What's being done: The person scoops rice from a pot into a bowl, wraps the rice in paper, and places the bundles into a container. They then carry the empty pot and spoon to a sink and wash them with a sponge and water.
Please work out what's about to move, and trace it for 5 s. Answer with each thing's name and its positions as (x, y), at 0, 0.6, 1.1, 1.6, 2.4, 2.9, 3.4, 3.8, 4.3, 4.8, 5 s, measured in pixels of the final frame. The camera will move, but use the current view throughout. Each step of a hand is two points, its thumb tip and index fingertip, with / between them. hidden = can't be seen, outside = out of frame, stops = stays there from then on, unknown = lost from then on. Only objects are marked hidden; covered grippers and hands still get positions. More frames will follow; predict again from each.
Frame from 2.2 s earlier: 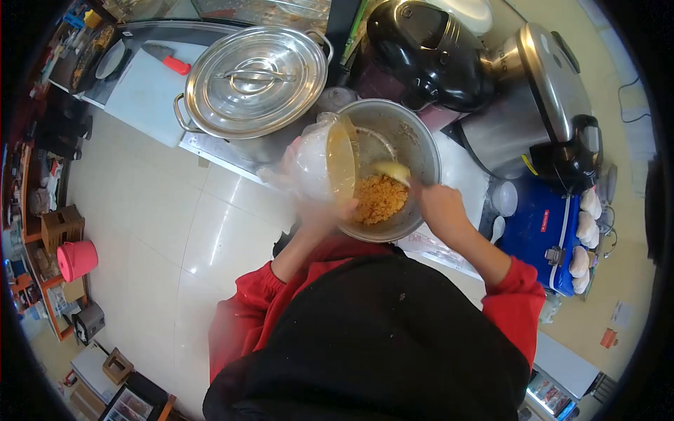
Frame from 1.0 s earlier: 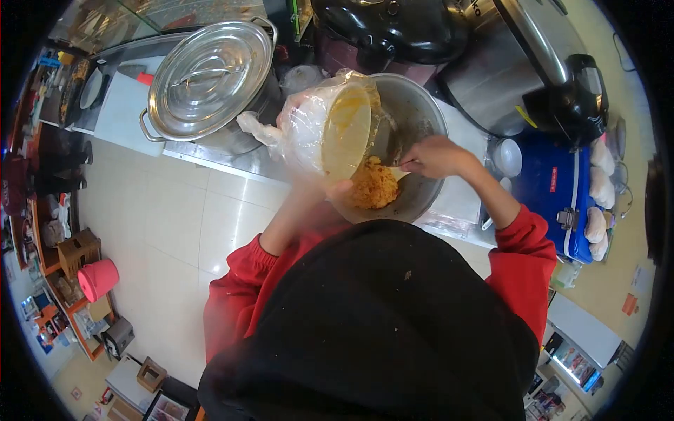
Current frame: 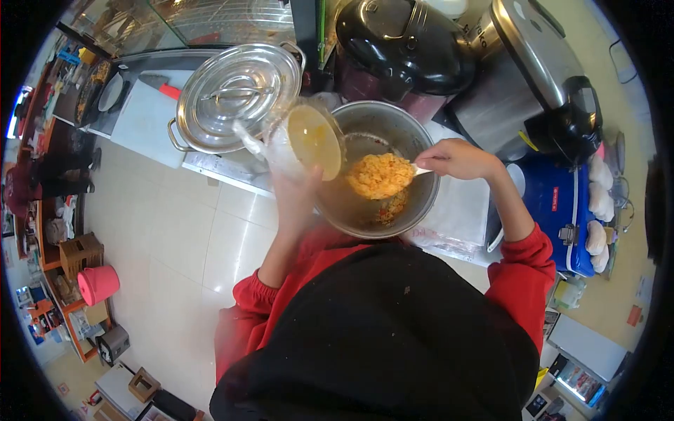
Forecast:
small white bowl lined with plastic: (306, 143) (372, 161) (362, 143) (340, 121) stops
cream plastic rice paddle: (405, 172) (405, 179) (415, 170) (382, 147) (374, 159) (373, 191) (369, 182) (380, 157) (393, 185) (354, 187) (358, 186)
portion of orange rice: (379, 176) (389, 160) (366, 143) (341, 122) stops
left hand: (315, 164)/(293, 144) (386, 157)/(378, 147) (350, 132)/(368, 126) (311, 114)/(335, 104) (301, 113)/(329, 104) unknown
right hand: (422, 164)/(421, 167) (418, 218)/(418, 182) (455, 216)/(442, 184) (396, 170)/(396, 166) (379, 160)/(382, 162) (395, 194)/(401, 193) (391, 183)/(394, 182) (403, 171)/(408, 173) (406, 166)/(407, 165) (369, 182)/(367, 184) (373, 179)/(372, 180)

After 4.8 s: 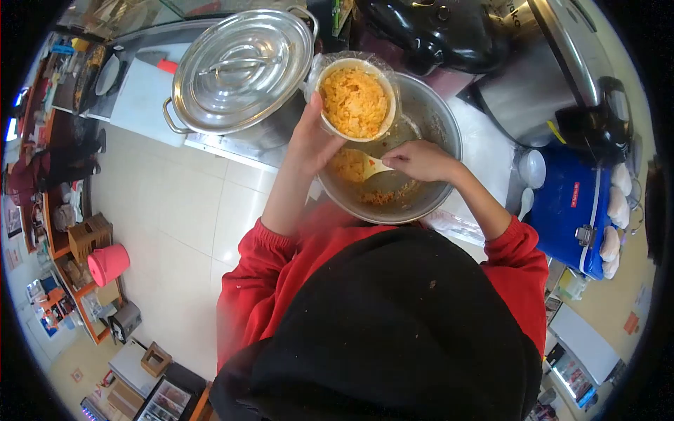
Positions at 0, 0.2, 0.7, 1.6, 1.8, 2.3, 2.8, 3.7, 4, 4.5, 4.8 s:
small white bowl lined with plastic: (355, 100) (356, 95) (367, 117) (390, 134) (386, 134) (349, 94) stops
cream plastic rice paddle: (372, 166) (377, 166) (467, 140) (416, 144) (416, 146) (355, 177) (388, 171) (403, 175) (409, 138) (399, 178) (372, 168)
portion of orange rice: (354, 102) (355, 97) (368, 119) (385, 140) (383, 138) (349, 96) stops
left hand: (308, 89)/(345, 79) (308, 86)/(345, 74) (329, 111)/(359, 93) (335, 99)/(397, 99) (333, 97)/(396, 97) (289, 72)/(348, 63) (294, 69)/(352, 62) (290, 73)/(347, 62) (288, 70)/(348, 62) (298, 74)/(352, 67) (298, 73)/(352, 67)
right hand: (389, 162)/(386, 164) (394, 160)/(392, 160) (500, 156)/(483, 151) (448, 201)/(436, 162) (460, 198)/(443, 161) (381, 186)/(367, 181) (410, 167)/(408, 169) (423, 168)/(429, 166) (427, 130)/(437, 129) (408, 169)/(414, 170) (387, 161)/(385, 163)

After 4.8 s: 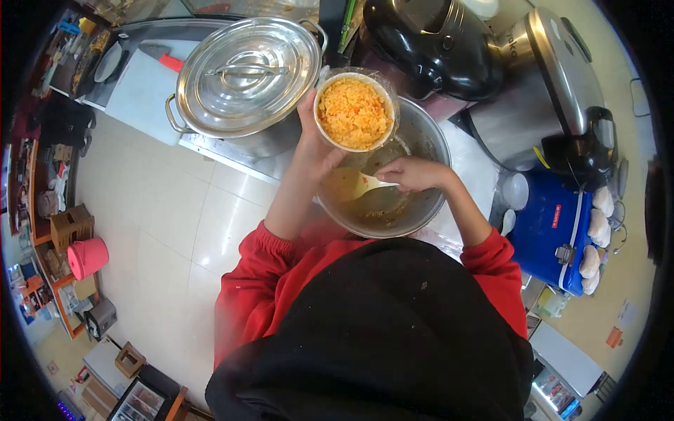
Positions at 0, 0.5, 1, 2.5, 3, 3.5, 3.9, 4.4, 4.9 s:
small white bowl lined with plastic: (355, 112) (358, 118) (376, 146) (368, 133) (365, 144) (362, 150) (330, 166) (385, 207) (474, 297)
cream plastic rice paddle: (363, 183) (445, 172) (396, 163) (432, 147) (422, 151) (400, 162) (425, 144) (418, 194) (418, 194)
portion of orange rice: (354, 113) (358, 118) (370, 146) (368, 133) (364, 147) (358, 158) (330, 166) (385, 207) (477, 298)
left hand: (305, 86)/(356, 85) (319, 100)/(357, 89) (341, 142)/(365, 128) (332, 104)/(376, 103) (334, 109)/(375, 111) (330, 114)/(374, 116) (290, 148)/(334, 127) (348, 186)/(385, 160) (484, 288)/(487, 267)
right hand: (378, 178)/(376, 180) (478, 183)/(458, 179) (413, 217)/(412, 182) (459, 168)/(449, 180) (447, 170)/(440, 189) (430, 173)/(426, 187) (450, 159)/(444, 163) (431, 193)/(398, 170) (463, 288)/(463, 265)

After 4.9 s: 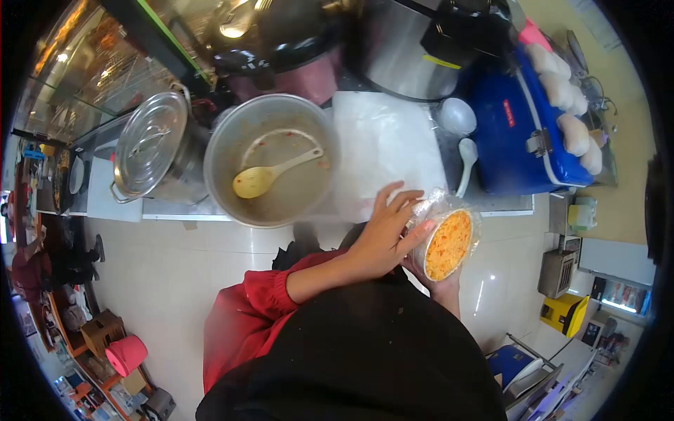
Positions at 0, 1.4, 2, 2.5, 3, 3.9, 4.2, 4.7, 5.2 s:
small white bowl lined with plastic: (444, 244) (467, 169) (465, 170) (468, 170) (481, 162) hidden hidden (486, 168) (489, 168)
white wrapping paper sheet: (385, 147) (385, 147) (386, 142) (391, 142) (407, 158) (470, 124) (435, 78) (383, 57) (340, 62)
plastic pack of white wrapping papers: (385, 151) (385, 151) (385, 151) (385, 151) (404, 167) (396, 177) stops
portion of orange rice: (449, 244) (467, 169) (465, 170) (468, 170) (481, 162) hidden hidden (486, 168) (489, 168)
left hand: (425, 226)/(425, 202) (394, 193)/(394, 189) (394, 197)/(400, 188) (405, 181)/(404, 170) (419, 163)/(431, 158) unknown
right hand: (420, 240)/(415, 216) (480, 165)/(463, 153) (477, 167)/(460, 154) (482, 166)/(460, 152) (494, 161)/(476, 144) (459, 142)/(441, 131) (471, 141)/(455, 129) (500, 166)/(479, 152) unknown

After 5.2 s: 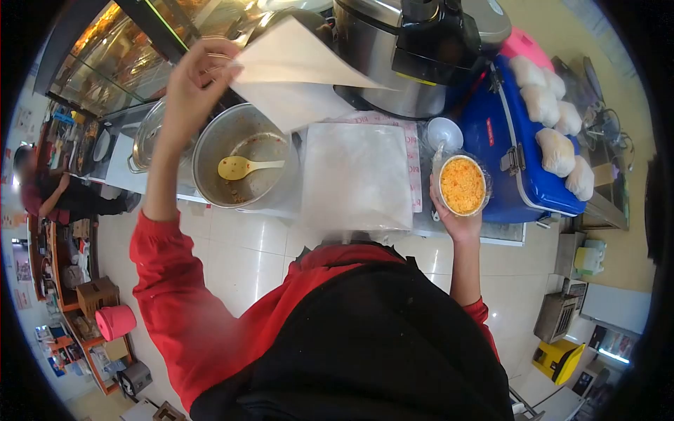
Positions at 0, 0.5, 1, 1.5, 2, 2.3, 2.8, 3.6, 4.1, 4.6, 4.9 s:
small white bowl lined with plastic: (461, 187) (463, 187) (456, 184) (449, 181) (449, 183) (443, 179) (421, 167) (409, 162) (359, 168) (358, 169) (363, 164)
white wrapping paper sheet: (298, 78) (363, 137) (370, 165) (358, 177) stops
portion of orange rice: (461, 187) (463, 187) (456, 184) (449, 181) (449, 182) (443, 179) (421, 167) (409, 162) (391, 165) (372, 169) (361, 171)
left hand: (235, 68)/(234, 51) (357, 174)/(360, 169) (345, 197)/(369, 175) (372, 217)/(369, 180) (369, 203)/(355, 162) (363, 211)/(335, 165) unknown

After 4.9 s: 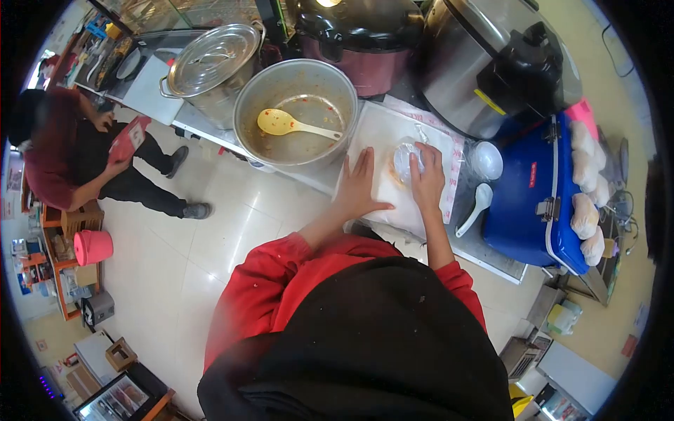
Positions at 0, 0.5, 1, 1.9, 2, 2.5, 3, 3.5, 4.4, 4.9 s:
small white bowl lined with plastic: (410, 161) (459, 141) (290, 120) (295, 124) stops
white wrapping paper sheet: (397, 168) (397, 168) (397, 168) (404, 168) (405, 167) (405, 168) (407, 160) (400, 163) (402, 188) (401, 188)
left hand: (392, 209)/(368, 151) (387, 217)/(375, 156) (364, 223)/(369, 189) (350, 188)/(362, 182) (349, 190)/(361, 184) (359, 162)/(359, 170) (383, 186)/(394, 161) (417, 207)/(415, 173) (390, 182)/(408, 167) (376, 195)/(386, 185)
right hand: (413, 157)/(418, 146) (485, 139)/(470, 128) (288, 119)/(289, 102) (435, 230)/(439, 210) (440, 229)/(440, 210) (452, 203)/(448, 202) (453, 164)/(457, 156) (409, 148)/(415, 143) (405, 195)/(407, 178) (423, 218)/(426, 206)

